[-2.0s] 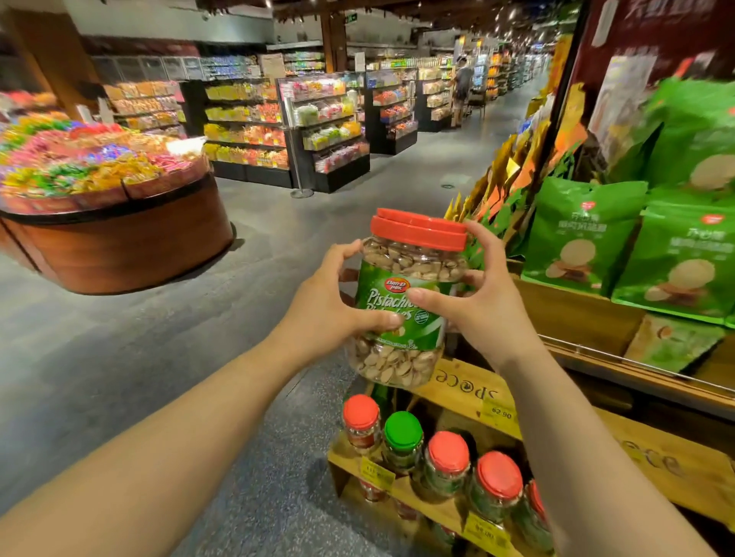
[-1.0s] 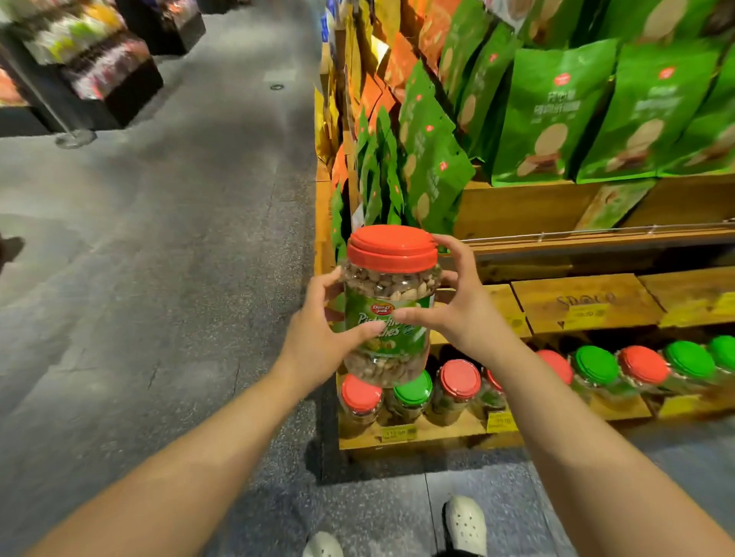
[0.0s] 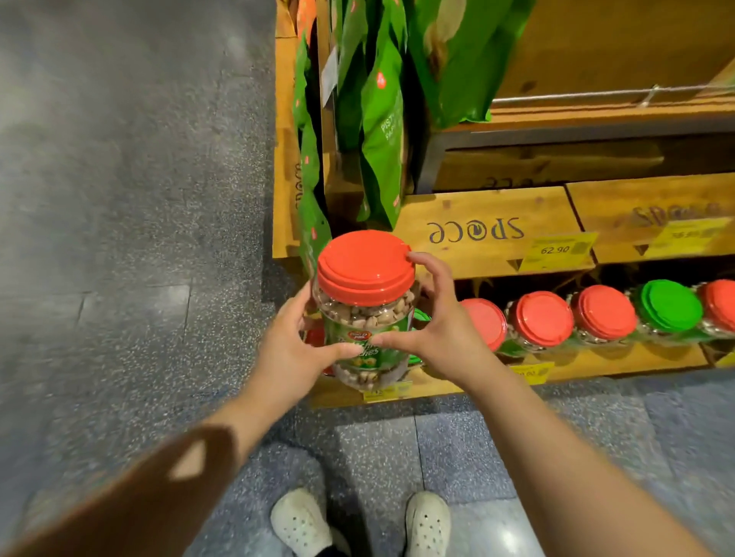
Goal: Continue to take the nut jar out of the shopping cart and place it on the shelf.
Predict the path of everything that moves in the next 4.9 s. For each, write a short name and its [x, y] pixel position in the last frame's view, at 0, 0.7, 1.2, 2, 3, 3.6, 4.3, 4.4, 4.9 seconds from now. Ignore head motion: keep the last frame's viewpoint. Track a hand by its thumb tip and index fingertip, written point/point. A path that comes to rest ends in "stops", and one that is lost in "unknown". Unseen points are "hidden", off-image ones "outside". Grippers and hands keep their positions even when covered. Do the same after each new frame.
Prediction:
left hand: [369, 349]/[319, 272] [361, 349]/[321, 300] [359, 350]/[311, 315] [361, 386]/[295, 307] unknown
right hand: [371, 343]/[407, 253] [373, 346]/[399, 280] [374, 348]/[396, 296] [389, 384]/[410, 295] outside unknown

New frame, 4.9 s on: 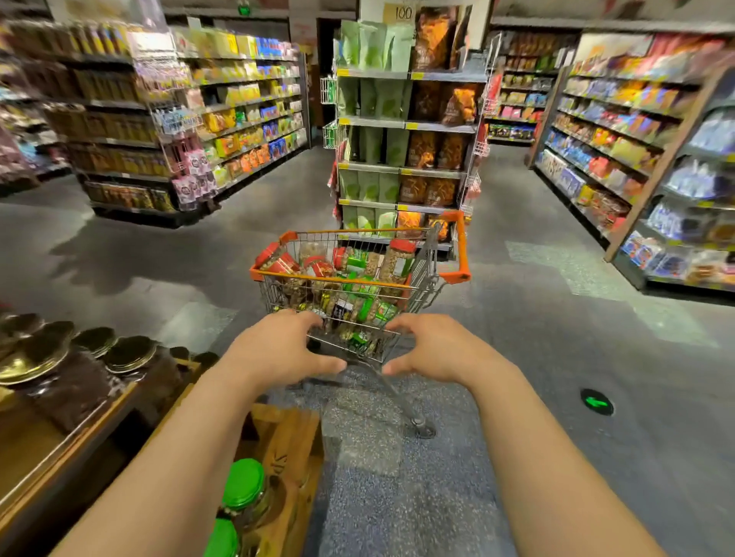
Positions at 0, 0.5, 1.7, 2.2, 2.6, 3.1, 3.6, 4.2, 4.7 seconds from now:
nut mix jar with red label and red lid: [278, 263] [278, 263] [278, 263] [282, 266] [280, 277] [281, 280] [283, 260] [307, 198] [354, 184]
left hand: [349, 365]/[323, 318] [356, 269]/[329, 250] [295, 234]/[268, 227] [286, 252]/[261, 240] [288, 263]/[262, 248] [288, 267]/[263, 244] [290, 250]/[264, 223] [311, 176]/[283, 158] [374, 164]/[343, 135]
right hand: [383, 369]/[383, 320] [378, 264]/[377, 242] [314, 226]/[307, 208] [303, 251]/[296, 239] [293, 264]/[287, 244] [292, 267]/[284, 247] [294, 250]/[291, 223] [313, 188]/[320, 160] [377, 174]/[377, 140]

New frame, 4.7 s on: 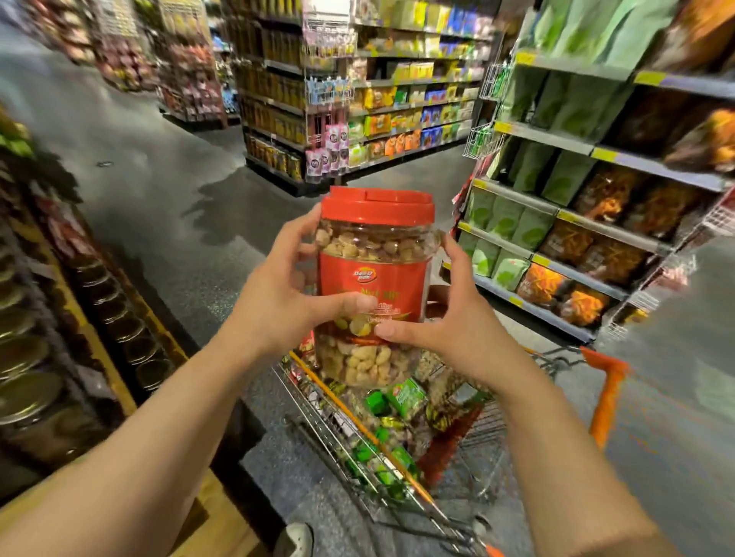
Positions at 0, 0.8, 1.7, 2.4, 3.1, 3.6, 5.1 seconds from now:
nut mix jar with red label and red lid: [373, 289] outside hidden hidden hidden hidden hidden
right hand: [378, 330]/[439, 226] outside/[214, 405] unknown

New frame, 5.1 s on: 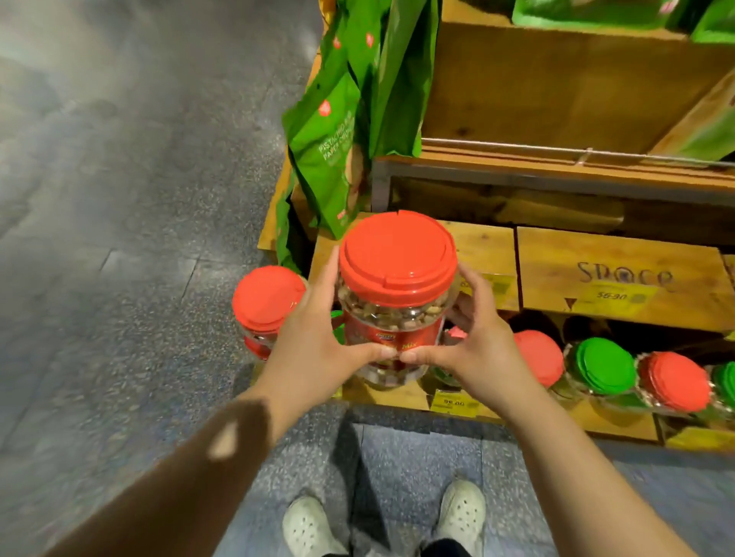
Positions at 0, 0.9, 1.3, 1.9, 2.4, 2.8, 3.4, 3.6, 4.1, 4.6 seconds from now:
nut mix jar with red label and red lid: [394, 301] [375, 319] [372, 317] [368, 320] [375, 323] [375, 323] [375, 323] [375, 323] [375, 323] hidden
left hand: [400, 354]/[339, 236] [379, 360]/[342, 295] unknown
right hand: [398, 363]/[449, 257] [382, 368]/[406, 303] [375, 364]/[402, 305] [371, 362]/[401, 305] [373, 376]/[417, 308] [400, 391]/[428, 327] [567, 505]/[604, 402] outside unknown

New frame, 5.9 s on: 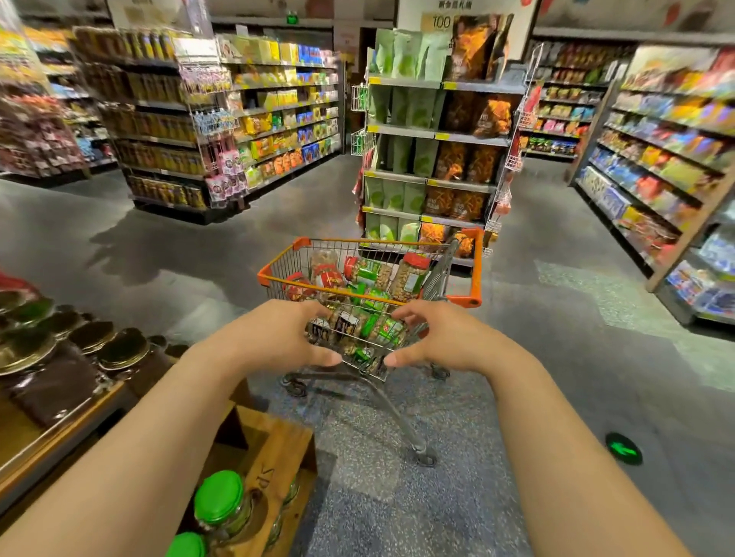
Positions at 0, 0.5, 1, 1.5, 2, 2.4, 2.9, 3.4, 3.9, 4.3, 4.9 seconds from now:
honey nut jar with red label and red lid: [328, 277] [328, 277] [328, 277] [328, 277] [328, 277] [328, 277] [331, 285] [331, 286] [333, 274] [340, 242] [361, 213]
left hand: [344, 357]/[331, 303] [349, 303]/[335, 272] [367, 239]/[349, 224] [356, 238]/[336, 230] [333, 253]/[319, 246] [331, 266]/[321, 261] [329, 274]/[320, 267] [330, 277]/[320, 271] [335, 265]/[322, 258] [343, 237]/[328, 223] [363, 209]/[339, 177]
right hand: [383, 359]/[387, 311] [375, 303]/[380, 262] [393, 241]/[391, 224] [380, 241]/[378, 228] [352, 259]/[356, 250] [342, 273]/[347, 262] [335, 281]/[340, 273] [335, 281]/[336, 273] [338, 274]/[339, 262] [345, 246]/[343, 226] [370, 219]/[364, 184]

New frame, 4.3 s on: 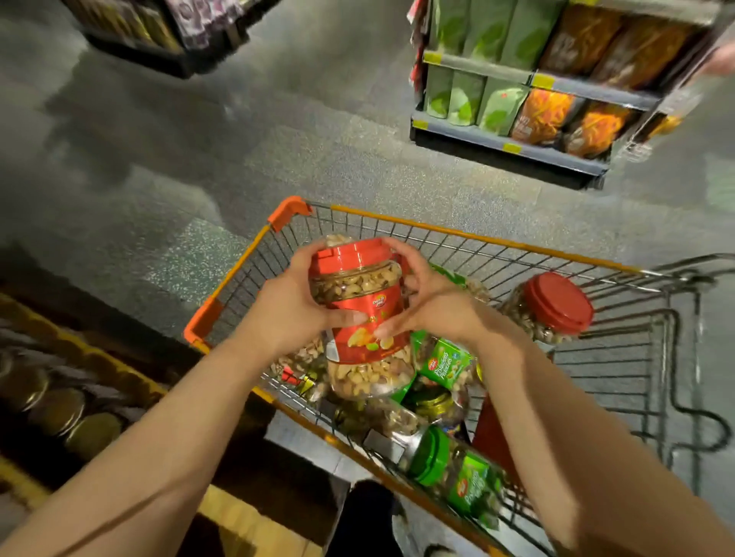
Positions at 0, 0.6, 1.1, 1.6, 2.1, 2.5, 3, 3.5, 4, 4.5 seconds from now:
honey nut jar with red label and red lid: [363, 319] outside hidden hidden hidden hidden hidden hidden hidden hidden
left hand: [371, 324]/[331, 244] outside/[282, 521] unknown
right hand: [376, 344]/[375, 244] outside/[551, 462] unknown

